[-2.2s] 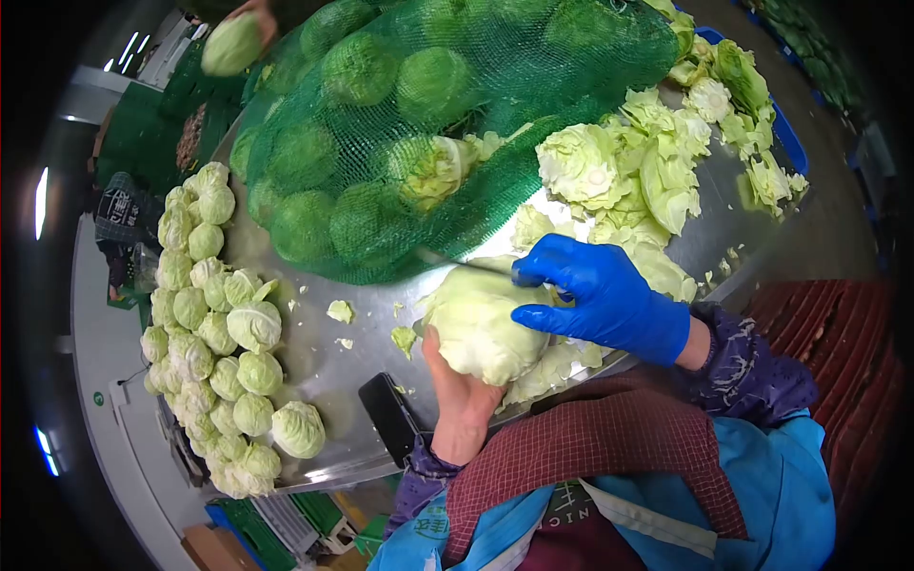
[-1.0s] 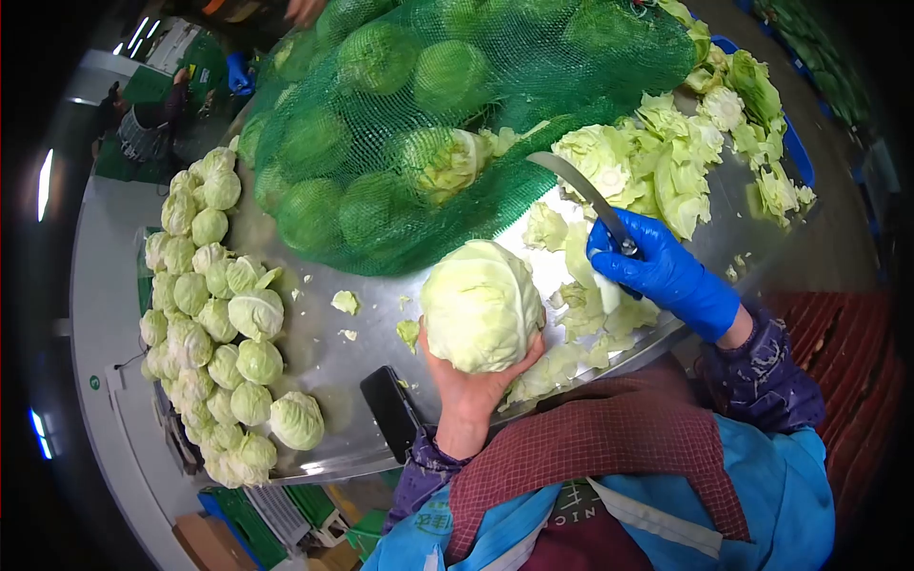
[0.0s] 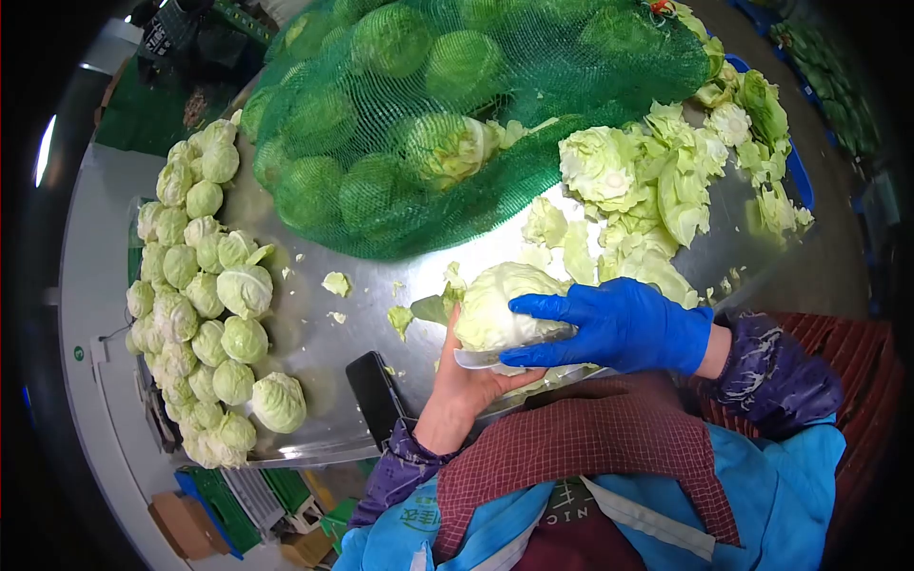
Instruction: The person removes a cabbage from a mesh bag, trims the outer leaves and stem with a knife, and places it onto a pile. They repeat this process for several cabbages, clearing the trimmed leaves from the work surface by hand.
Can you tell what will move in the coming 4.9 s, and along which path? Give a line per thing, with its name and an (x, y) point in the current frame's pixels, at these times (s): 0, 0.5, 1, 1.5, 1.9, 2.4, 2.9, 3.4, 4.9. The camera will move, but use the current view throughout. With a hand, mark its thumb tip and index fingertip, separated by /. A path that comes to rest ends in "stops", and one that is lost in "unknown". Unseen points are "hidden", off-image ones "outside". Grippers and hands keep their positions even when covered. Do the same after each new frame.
curved knife: (503, 358) (544, 270) (517, 308) (508, 349) (587, 261) (541, 276) (576, 264) (555, 288) (564, 282)
pale green cabbage: (511, 314) (519, 319) (515, 347) (506, 370) (509, 376) (231, 405) (207, 421) (142, 355) hidden
blemished yellowish cabbage: (444, 148) (444, 148) (444, 148) (444, 148) (444, 148) (444, 148) (444, 148) (444, 148) (536, 279)
left hand: (452, 303)/(507, 301) (448, 306)/(498, 296) (452, 353)/(468, 295) (463, 366)/(479, 301) (473, 382)/(485, 299) (263, 375)/(278, 328) (216, 429)/(207, 434) (414, 221)/(418, 200) (547, 310)/(497, 244)
right hand: (572, 339)/(509, 360) (574, 281)/(555, 241) (544, 337)/(532, 269) (547, 352)/(527, 304) (565, 289)/(564, 256) (537, 318)/(533, 321) (573, 298)/(568, 301) (565, 324)/(555, 300) (601, 317)/(589, 282)

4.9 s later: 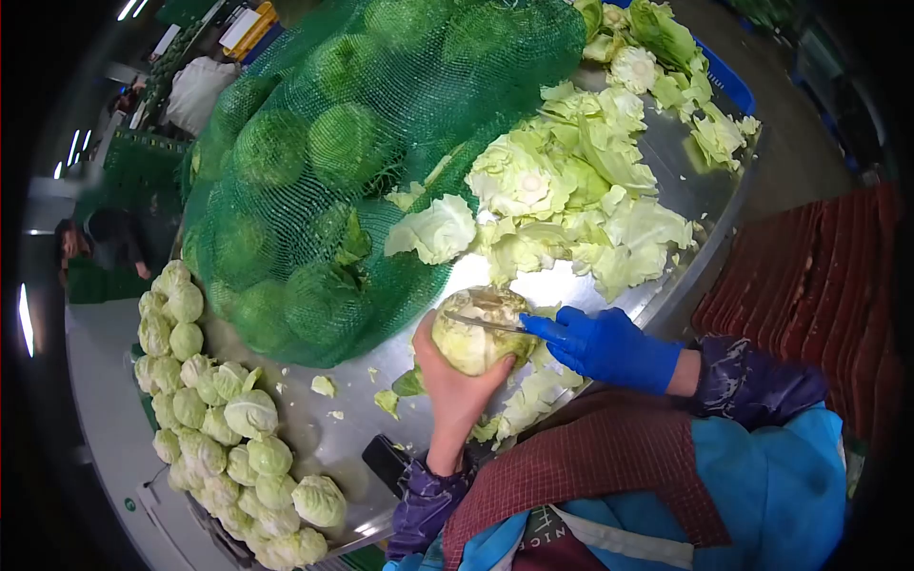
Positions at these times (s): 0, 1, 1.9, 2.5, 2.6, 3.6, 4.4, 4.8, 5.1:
curved knife: (507, 328) (495, 323) (483, 331) (502, 282) (505, 297) (560, 252) (563, 228) (516, 319) (516, 360)
blemished yellowish cabbage: (483, 331) (471, 372) (392, 489) outside outside hidden hidden hidden hidden
leafy green cabbage: (323, 300) (323, 300) (323, 300) hidden hidden (316, 295) (463, 282) (499, 371) (497, 369)
left hand: (502, 358)/(432, 315) (493, 407)/(421, 371) (386, 526)/(370, 482) outside outside (331, 282)/(310, 291) (473, 346)/(435, 273) (524, 406)/(440, 354) (524, 402)/(442, 359)
right hand: (558, 346)/(531, 319) (525, 352)/(506, 325) (498, 356)/(496, 343) (536, 303)/(523, 300) (531, 317)/(518, 312) (575, 280)/(567, 270) (565, 266)/(558, 252) (534, 365)/(517, 322) (569, 361)/(554, 347)

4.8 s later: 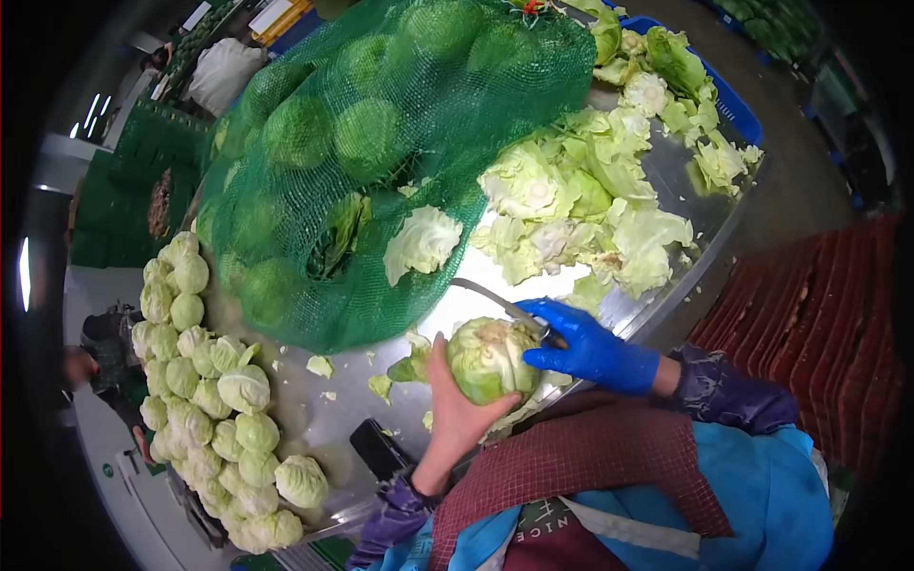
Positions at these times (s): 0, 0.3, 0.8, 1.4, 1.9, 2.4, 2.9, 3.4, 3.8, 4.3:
curved knife: (514, 310) (511, 350) (505, 282) (496, 195) (495, 293) (539, 275) (527, 269) (542, 230) (551, 241) (490, 273)
leafy green cabbage: (494, 361) (492, 359) (500, 355) (466, 264) (463, 331) (501, 309) (514, 284) (539, 287) (514, 343) (492, 342)
pile of trimmed cabbage leaves: (578, 200) (578, 200) (580, 202) (633, 132) stops
left hand: (515, 396)/(439, 340) (515, 392)/(441, 345) (525, 385)/(457, 335) (475, 320)/(427, 298) (425, 329)/(456, 316) (521, 334)/(453, 290) (532, 289)/(466, 258) (552, 299)/(486, 257) (526, 386)/(462, 333) (484, 390)/(428, 337)
right hand: (527, 353)/(515, 313) (561, 356)/(548, 341) (553, 297)/(547, 289) (518, 223)/(508, 198) (513, 337)/(497, 295) (546, 308)/(539, 276) (569, 280)/(554, 268) (554, 246)/(560, 243) (562, 257)/(559, 246) (507, 279)/(488, 256)

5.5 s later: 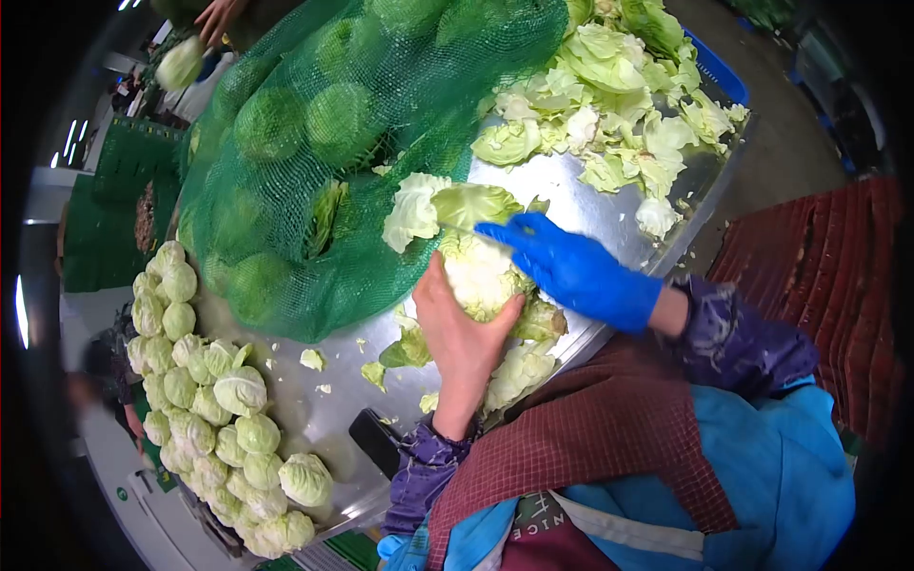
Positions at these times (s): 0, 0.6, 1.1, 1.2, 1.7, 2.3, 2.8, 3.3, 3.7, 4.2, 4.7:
curved knife: (478, 233) (478, 232) (478, 231) (476, 230) (543, 223) (531, 240) (517, 242) (505, 244) (502, 219) (451, 240) (509, 270)
leafy green cabbage: (483, 271) (491, 273) (478, 267) (477, 266) (461, 291) (474, 294) (492, 271) (481, 292) (490, 290) (456, 299) (440, 305)
left hand: (514, 300)/(434, 256) (519, 296)/(446, 253) (516, 286)/(441, 247) (516, 284)/(440, 246) (463, 318)/(399, 281) (501, 315)/(411, 283) (523, 304)/(439, 271) (519, 318)/(430, 292) (518, 319)/(434, 288) (466, 350)/(418, 334) (463, 325)/(401, 297)
right hand: (517, 261)/(485, 225) (527, 221)/(511, 201) (511, 255)/(483, 225) (509, 251)/(482, 221) (542, 254)/(538, 241) (527, 273)/(487, 246) (489, 234)/(446, 216) (526, 278)/(485, 248) (517, 264)/(516, 207) (482, 277)/(461, 225) (519, 306)/(501, 265)

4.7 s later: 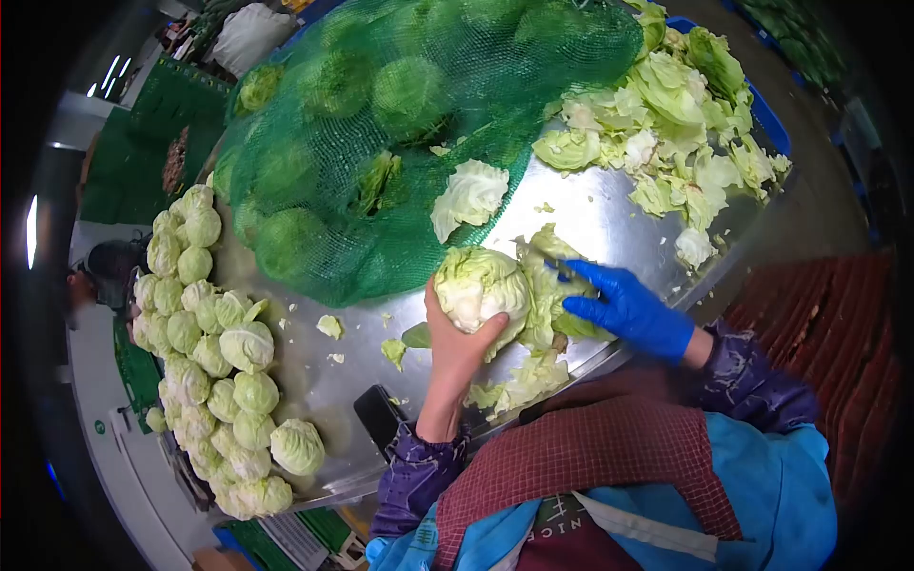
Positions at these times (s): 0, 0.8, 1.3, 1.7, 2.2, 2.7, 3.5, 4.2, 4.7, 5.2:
curved knife: (560, 268) (497, 219) (542, 207) (599, 215) (549, 208) (504, 205) hidden hidden hidden (568, 208)
leafy green cabbage: (481, 293) (505, 262) (482, 285) (506, 290) (521, 297) (527, 304) (496, 339) (483, 340) (462, 320) (462, 322)
left hand: (502, 315)/(441, 278) (535, 279)/(462, 241) (498, 320)/(436, 289) (535, 321)/(470, 281) (552, 332)/(485, 287) (549, 341)/(488, 294) (521, 365)/(459, 316) (519, 366)/(449, 326) (455, 343)/(420, 307) (409, 334)/(436, 304)
right hand: (565, 306)/(552, 263) (522, 231)/(489, 204) (543, 237)/(541, 217) (594, 248)/(581, 203) (521, 290)/(505, 234) (512, 239)/(515, 213) (498, 268)/(504, 248) (497, 301)/(491, 272) (522, 289)/(512, 196) (537, 244)/(541, 199)

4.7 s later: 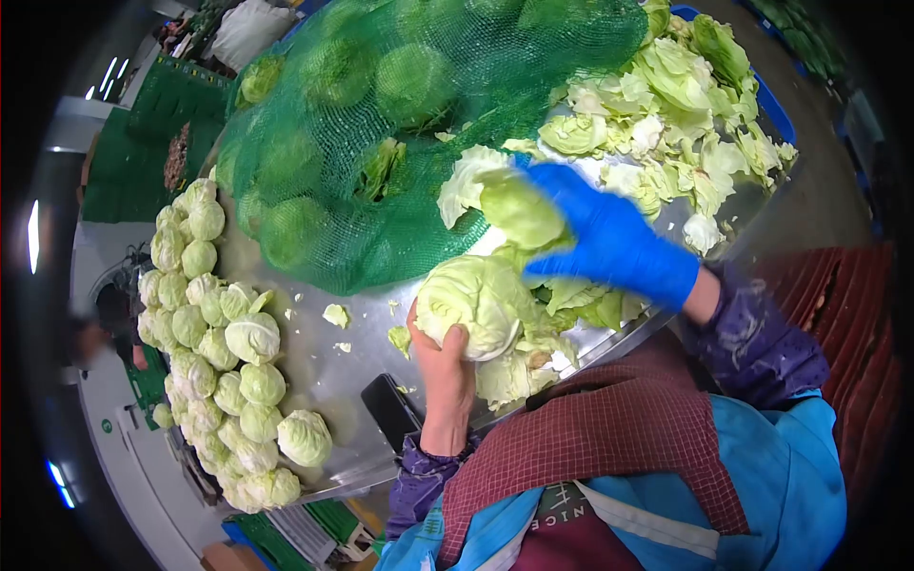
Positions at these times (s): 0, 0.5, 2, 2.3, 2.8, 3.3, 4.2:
curved knife: hidden (577, 191) (493, 311) (516, 317) (564, 161) (457, 63) (566, 244)
leafy green cabbage: (470, 307) (470, 308) (239, 391) (249, 338) stops
leafy green cabbage: (414, 83) (414, 83) (414, 83) (414, 83) (414, 83) (430, 99) (531, 243)
green mesh bag: (404, 113) (404, 113) (404, 113) (404, 113) (406, 85) (411, 97) (411, 97)
pile of trimmed cabbage leaves: (671, 114) (671, 114) (671, 114) (619, 159) (666, 108) (665, 122) (665, 122)
left hand: (464, 329)/(428, 293) (418, 320)/(444, 290) (210, 421)/(215, 399) (218, 338)/(228, 321) (398, 117)/(378, 115) (405, 80)/(425, 92) (554, 269)/(479, 207)
right hand: (532, 273)/(521, 178) (546, 227)/(549, 182) (514, 348)/(511, 336) (539, 336)/(525, 322) (566, 172)/(557, 166) (444, 68)/(450, 83) (608, 274)/(594, 246)

